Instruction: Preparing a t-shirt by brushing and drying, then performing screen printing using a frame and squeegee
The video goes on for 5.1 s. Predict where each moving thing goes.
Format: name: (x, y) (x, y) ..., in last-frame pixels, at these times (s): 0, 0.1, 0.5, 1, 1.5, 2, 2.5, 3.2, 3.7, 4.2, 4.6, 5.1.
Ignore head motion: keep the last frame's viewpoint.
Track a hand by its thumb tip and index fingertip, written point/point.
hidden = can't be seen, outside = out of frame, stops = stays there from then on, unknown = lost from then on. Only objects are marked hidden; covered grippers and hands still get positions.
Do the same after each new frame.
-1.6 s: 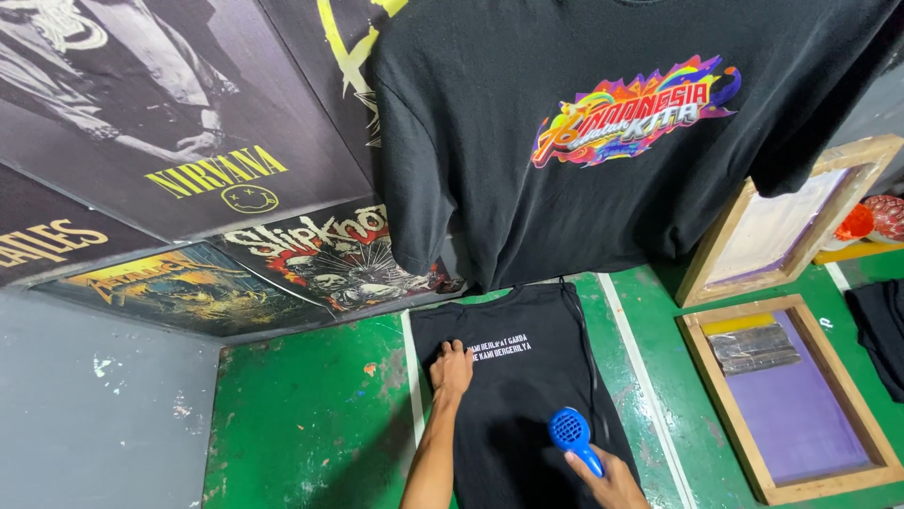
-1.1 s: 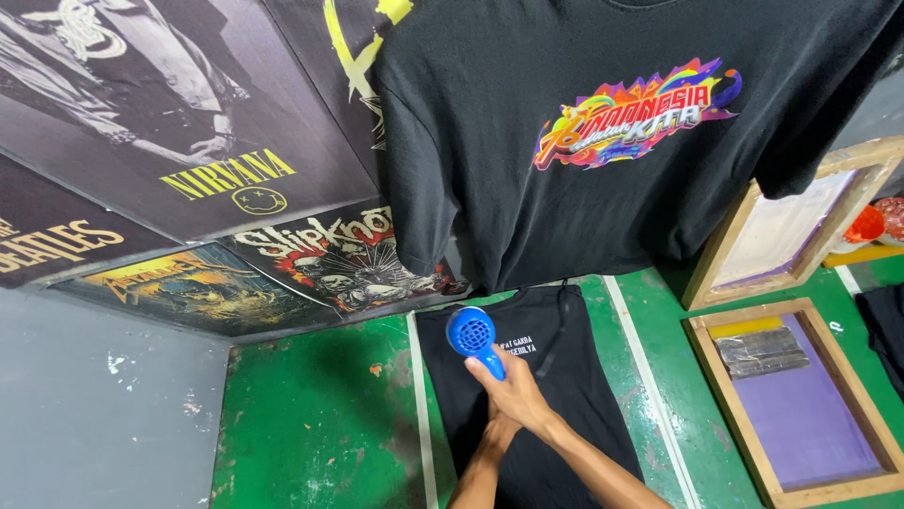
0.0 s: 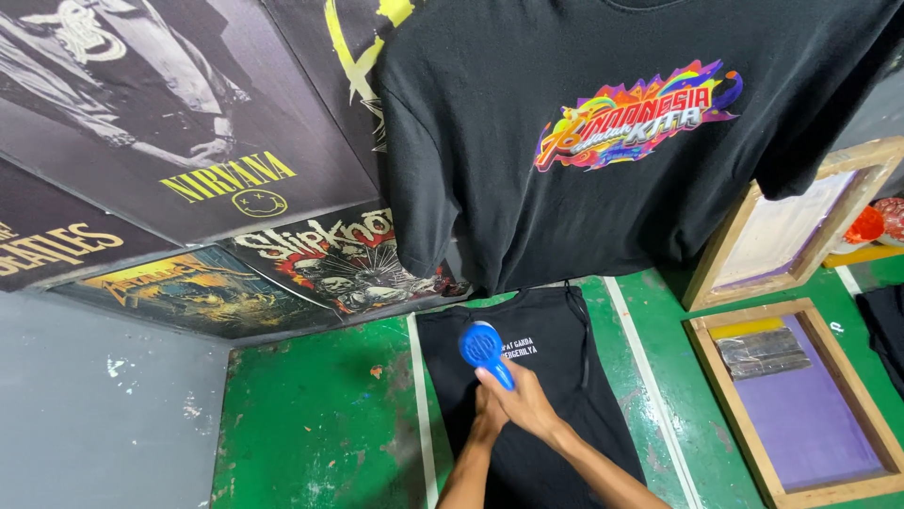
blue and white hair dryer: (483, 349) (470, 338) (534, 387) (561, 398) (509, 326) (614, 427) (619, 433) (648, 391) (617, 322) (623, 300) (635, 302) (636, 305)
left hand: (496, 375)/(495, 366) (497, 377)/(495, 367) (506, 367)/(499, 359) (500, 356)/(487, 353) (531, 384)/(524, 381) (577, 428)/(565, 417) (591, 444)/(598, 455) (623, 405)/(622, 403) (618, 368)/(621, 363) (636, 363)/(640, 356) (643, 386)/(636, 369) (616, 438)/(614, 429)
right hand: (481, 374)/(490, 384) (470, 363)/(487, 378) (530, 411)/(532, 419) (555, 419)/(560, 433) (506, 349)/(516, 365) (607, 447)/(612, 465) (619, 459)/(612, 469) (661, 425)/(652, 427) (629, 348)/(634, 338) (630, 323)/(637, 313) (644, 347)/(655, 332) (636, 431)/(643, 438)

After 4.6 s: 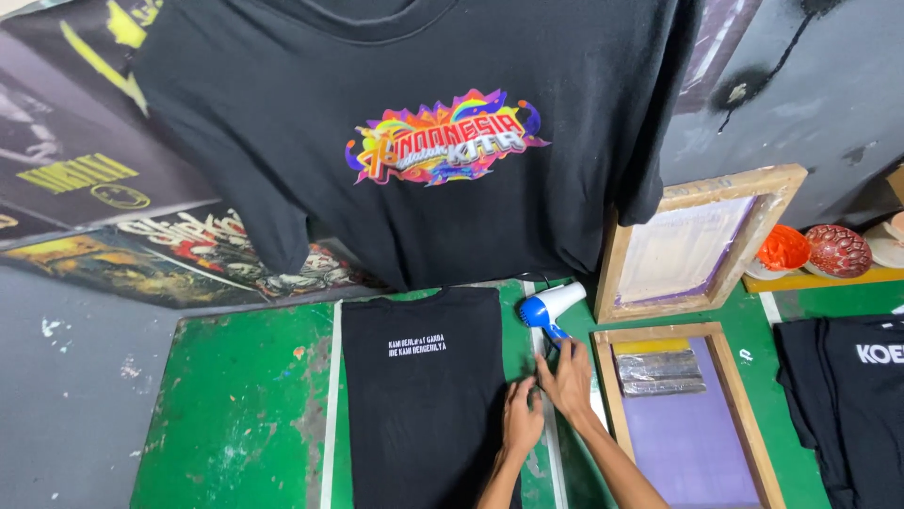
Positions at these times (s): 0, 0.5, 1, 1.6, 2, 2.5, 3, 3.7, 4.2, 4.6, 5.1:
black t-shirt with small white lettering: (427, 400) (427, 400) (438, 409) (438, 424) (449, 441) (451, 431) (450, 428) (442, 423) stops
left hand: (535, 394)/(534, 376) (493, 441)/(497, 432) (406, 451)/(399, 438) (390, 439)/(383, 440) (400, 460)/(393, 479) (444, 498)/(406, 476) (467, 417)/(452, 398) (574, 445)/(573, 440) (635, 420)/(611, 405) (616, 420)/(595, 406) (617, 427)/(594, 416)
right hand: (538, 356)/(555, 342) (508, 437)/(517, 444) (498, 437)/(520, 434) (488, 463)/(504, 458) (517, 485)/(511, 473) (533, 496)/(544, 480) (506, 449)/(512, 414) (619, 436)/(624, 425) (725, 422)/(746, 394) (728, 434)/(739, 409) (736, 442)/(741, 417)

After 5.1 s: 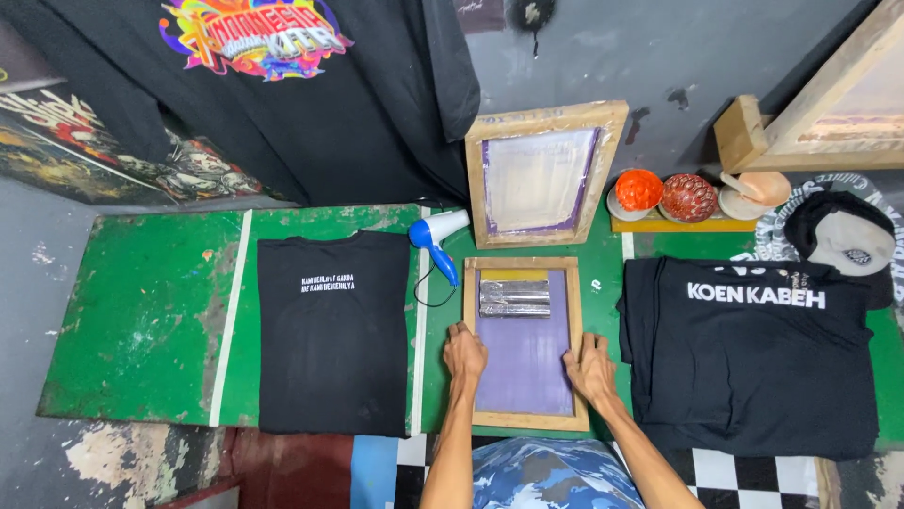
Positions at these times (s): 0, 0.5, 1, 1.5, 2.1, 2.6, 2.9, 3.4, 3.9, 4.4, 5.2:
wooden frame with purple screen: (524, 341) (460, 347) (340, 345) (328, 339) (316, 330) (313, 323) stops
metal squeegee with yellow blade: (514, 294) (454, 296) (339, 301) (324, 299) (320, 288) (320, 284) (317, 281) (322, 277) (306, 364) (312, 307) (307, 370)
left hand: (477, 339)/(462, 329) (411, 340)/(400, 329) (303, 343)/(296, 332) (296, 341)/(288, 333) (285, 326)/(278, 317) (285, 320)/(275, 311) (305, 320)/(306, 276) (325, 285)/(332, 268) (313, 367)/(316, 349) (316, 316)/(324, 313) (314, 373)/(317, 357)
right hand: (567, 355)/(581, 337) (504, 359)/(520, 343) (378, 359)/(396, 346) (360, 340)/(376, 331) (350, 335)/(368, 329) (352, 329)/(368, 314) (352, 328)/(368, 312) (352, 329)/(369, 314) (350, 328)/(367, 312) (356, 329)/(372, 316) (356, 329)/(365, 304)

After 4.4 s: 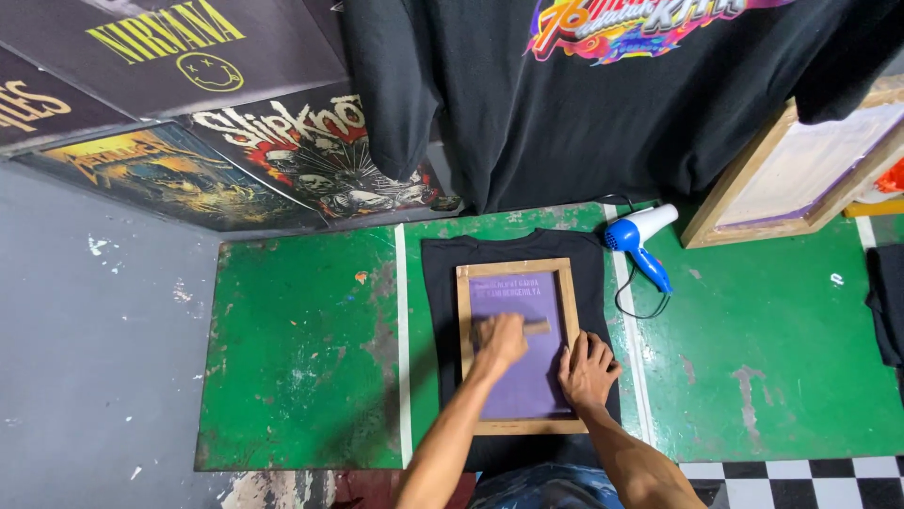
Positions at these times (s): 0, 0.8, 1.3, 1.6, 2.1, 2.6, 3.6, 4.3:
metal squeegee with yellow blade: (510, 328) (521, 400) (516, 310) (508, 284) (508, 307) (517, 401) (515, 401) (512, 289)
left hand: (517, 338)/(519, 333) (526, 402)/(523, 384) (522, 321)/(524, 315) (515, 294)/(514, 273) (523, 319)/(514, 296) (540, 415)/(526, 393) (524, 400)/(520, 385) (516, 298)/(518, 294)

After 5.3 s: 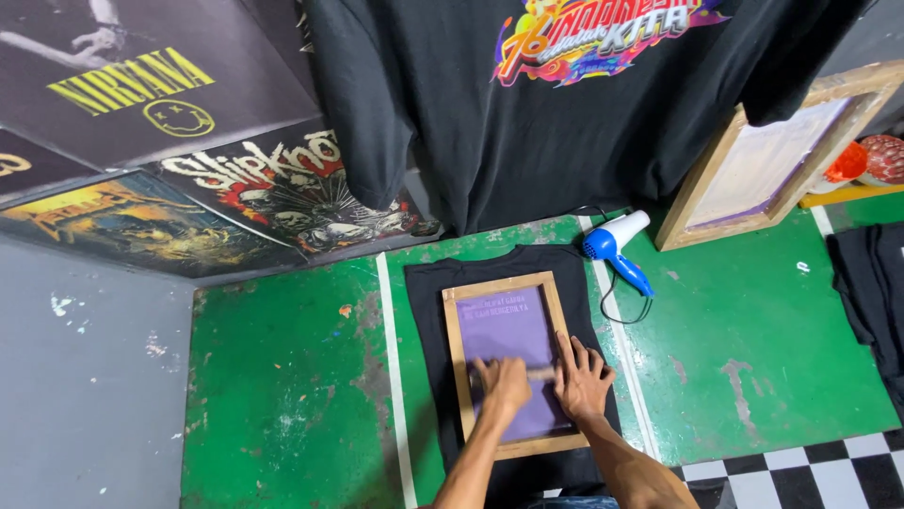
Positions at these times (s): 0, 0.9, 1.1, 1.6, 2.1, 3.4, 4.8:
metal squeegee with yellow blade: (514, 375) (497, 316) (497, 316) (497, 316) (497, 316) (500, 314) (500, 323)
left hand: (517, 382)/(522, 378) (520, 401)/(504, 358) (518, 412)/(499, 385) (531, 455)/(502, 422) (508, 456)/(504, 438) (504, 466)/(503, 445) (509, 439)/(505, 428)
right hand: (558, 368)/(562, 334) (557, 367)/(559, 334) (555, 364)/(558, 332) (552, 437)/(561, 386) (565, 449)/(569, 428) (575, 424)/(576, 383) (553, 417)/(569, 379)

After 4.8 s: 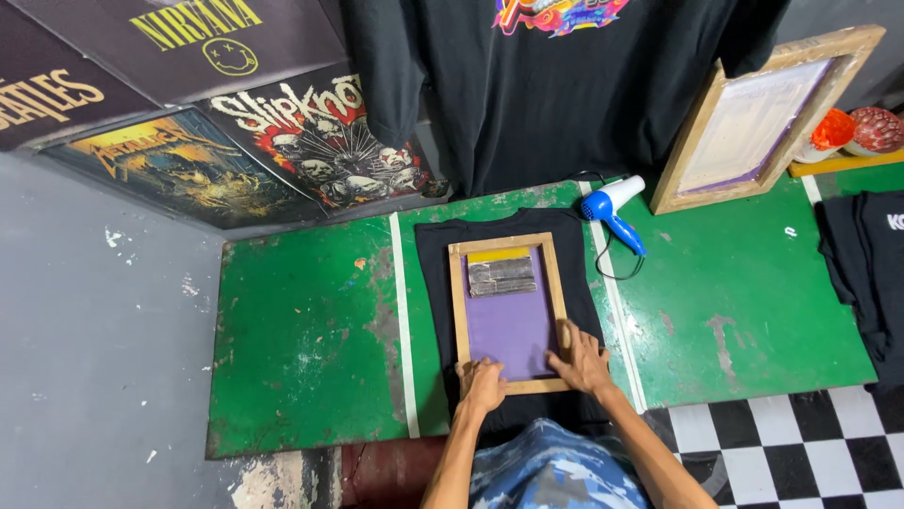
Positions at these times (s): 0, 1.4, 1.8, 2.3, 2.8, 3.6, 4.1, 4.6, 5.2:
metal squeegee with yellow blade: (500, 271) (512, 343) (518, 347) (502, 269) (513, 366) (508, 273) (517, 366) (507, 280) (508, 318)
left hand: (505, 379)/(501, 371) (508, 361)/(513, 327) (515, 361)/(518, 361) (504, 286)/(507, 259) (517, 381)/(517, 351) (510, 295)/(509, 262) (525, 381)/(523, 353) (506, 295)/(509, 284) (508, 330)/(511, 303)
right hand: (545, 354)/(562, 323) (561, 316)/(564, 311) stops

